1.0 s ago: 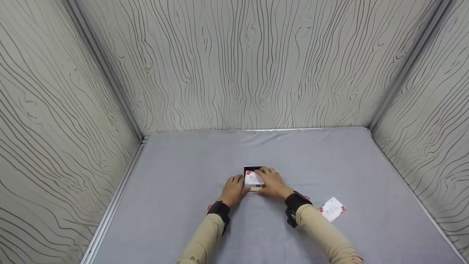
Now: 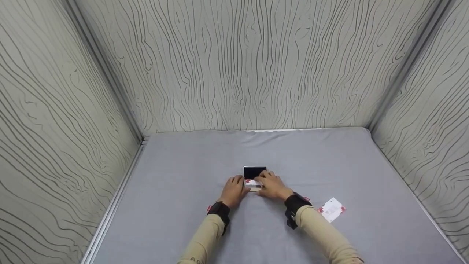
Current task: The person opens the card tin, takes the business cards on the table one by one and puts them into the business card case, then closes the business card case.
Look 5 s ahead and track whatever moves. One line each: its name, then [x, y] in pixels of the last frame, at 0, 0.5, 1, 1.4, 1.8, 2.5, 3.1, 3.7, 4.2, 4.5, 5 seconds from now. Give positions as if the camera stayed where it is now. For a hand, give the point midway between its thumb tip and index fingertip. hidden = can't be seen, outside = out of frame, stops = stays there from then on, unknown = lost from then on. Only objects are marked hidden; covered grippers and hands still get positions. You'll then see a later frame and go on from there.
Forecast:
white business card with red flowers: [332, 210] [332, 210] [332, 210] [332, 210] [332, 210] [331, 211] [332, 210] [329, 204] [308, 190] [291, 184] [273, 180]
right hand: [261, 192] [273, 190] [292, 198] [308, 204] [321, 210] [335, 214] [334, 212] [331, 201] [313, 189] [298, 185] [281, 181]

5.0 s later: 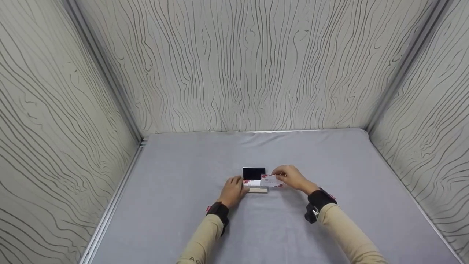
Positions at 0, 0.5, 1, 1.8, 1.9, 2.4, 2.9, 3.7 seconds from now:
white business card with red flowers: [272, 180] [258, 176] [256, 181] stops
right hand: [280, 182] [269, 178] [265, 181] [264, 180] [264, 180] [262, 188] [264, 182] [268, 180]

